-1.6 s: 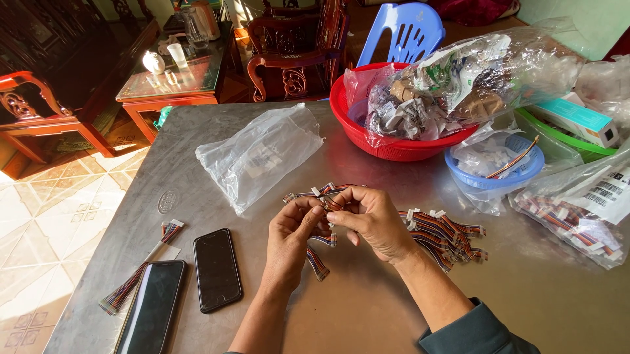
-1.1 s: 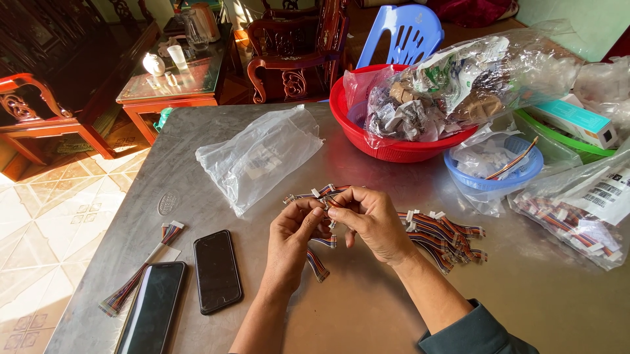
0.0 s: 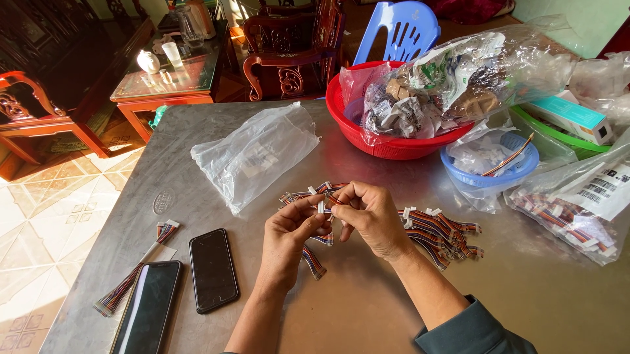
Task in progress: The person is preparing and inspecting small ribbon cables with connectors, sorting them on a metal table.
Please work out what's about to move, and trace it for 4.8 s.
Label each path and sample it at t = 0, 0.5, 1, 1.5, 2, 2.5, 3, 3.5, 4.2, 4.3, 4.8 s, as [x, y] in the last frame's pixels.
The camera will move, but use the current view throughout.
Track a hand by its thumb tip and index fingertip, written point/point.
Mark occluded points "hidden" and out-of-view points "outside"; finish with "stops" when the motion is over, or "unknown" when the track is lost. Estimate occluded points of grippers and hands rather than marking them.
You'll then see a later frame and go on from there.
left hand: [323, 216]/[321, 196] [319, 214]/[317, 194] [319, 214]/[317, 196] [318, 209]/[316, 200] [315, 205]/[318, 207] [316, 206]/[318, 202] [318, 213]/[319, 196] stops
right hand: [334, 211]/[339, 212] [325, 210]/[330, 211] [325, 207]/[328, 210] [322, 209]/[324, 209] [321, 213]/[324, 209] [322, 206]/[327, 206] [331, 207]/[337, 209] [332, 210]/[339, 212] [328, 206]/[333, 209] stops

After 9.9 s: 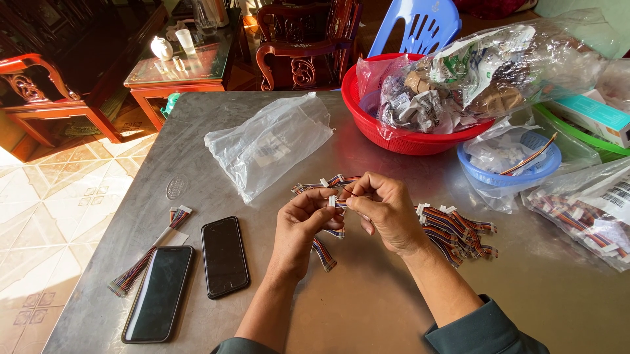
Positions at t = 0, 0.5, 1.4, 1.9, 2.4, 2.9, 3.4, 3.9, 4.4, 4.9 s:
right hand: [347, 204]/[353, 203] [344, 203]/[352, 203] [340, 202]/[345, 203] [340, 202]/[341, 199] [340, 202]/[343, 201] [347, 201]/[351, 201] [347, 201]/[353, 201] [344, 199]/[349, 199] stops

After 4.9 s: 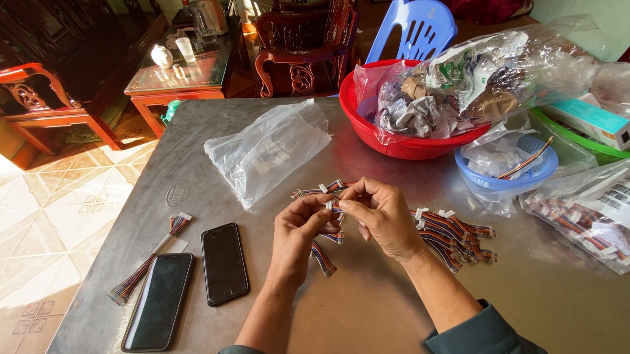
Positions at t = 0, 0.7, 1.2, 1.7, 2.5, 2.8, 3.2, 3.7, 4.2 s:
multicolored ribbon cable with white connector: [337, 207] [335, 208] [338, 209] [338, 210] [337, 209] [337, 209] [335, 209] [333, 210] [406, 232]
left hand: [330, 211]/[331, 197] [328, 204]/[333, 204] [329, 209]/[331, 196] [330, 207]/[331, 198] [328, 208]/[333, 199] [331, 209]/[334, 199] [329, 208]/[333, 199] [327, 205]/[327, 191] [276, 195]/[282, 184]
right hand: [341, 205]/[344, 204] [339, 207]/[343, 207] [346, 204]/[351, 206] [345, 208]/[351, 209] [345, 207]/[349, 208] [343, 210]/[347, 210] [341, 211]/[341, 211] [339, 207]/[339, 210] [427, 215]/[431, 205]

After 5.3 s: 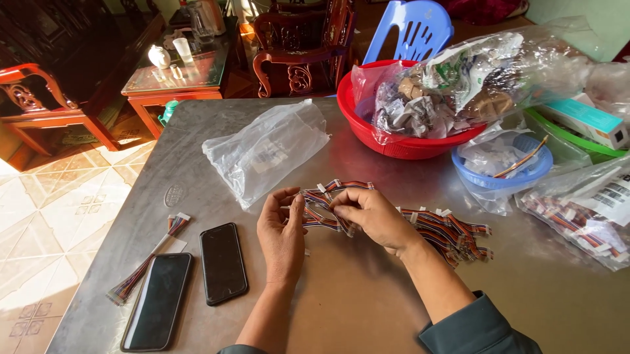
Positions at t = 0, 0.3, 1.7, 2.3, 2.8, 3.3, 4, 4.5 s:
multicolored ribbon cable with white connector: [340, 216] [338, 199] [343, 199] [343, 212] [337, 216] [344, 205] [342, 203] [350, 206]
left hand: [300, 196]/[299, 191] [350, 217]/[336, 208] [342, 215]/[344, 218] [337, 208]/[337, 204] [337, 209]/[332, 200] [349, 217]/[347, 222] [344, 216]/[343, 220] [352, 222]/[349, 225]
right hand: [332, 209]/[327, 209] [341, 191]/[339, 192] [332, 209]/[336, 206] [334, 200]/[340, 206] [324, 212]/[331, 218] [333, 205]/[339, 206] [334, 198]/[340, 200] [347, 186]/[351, 191]

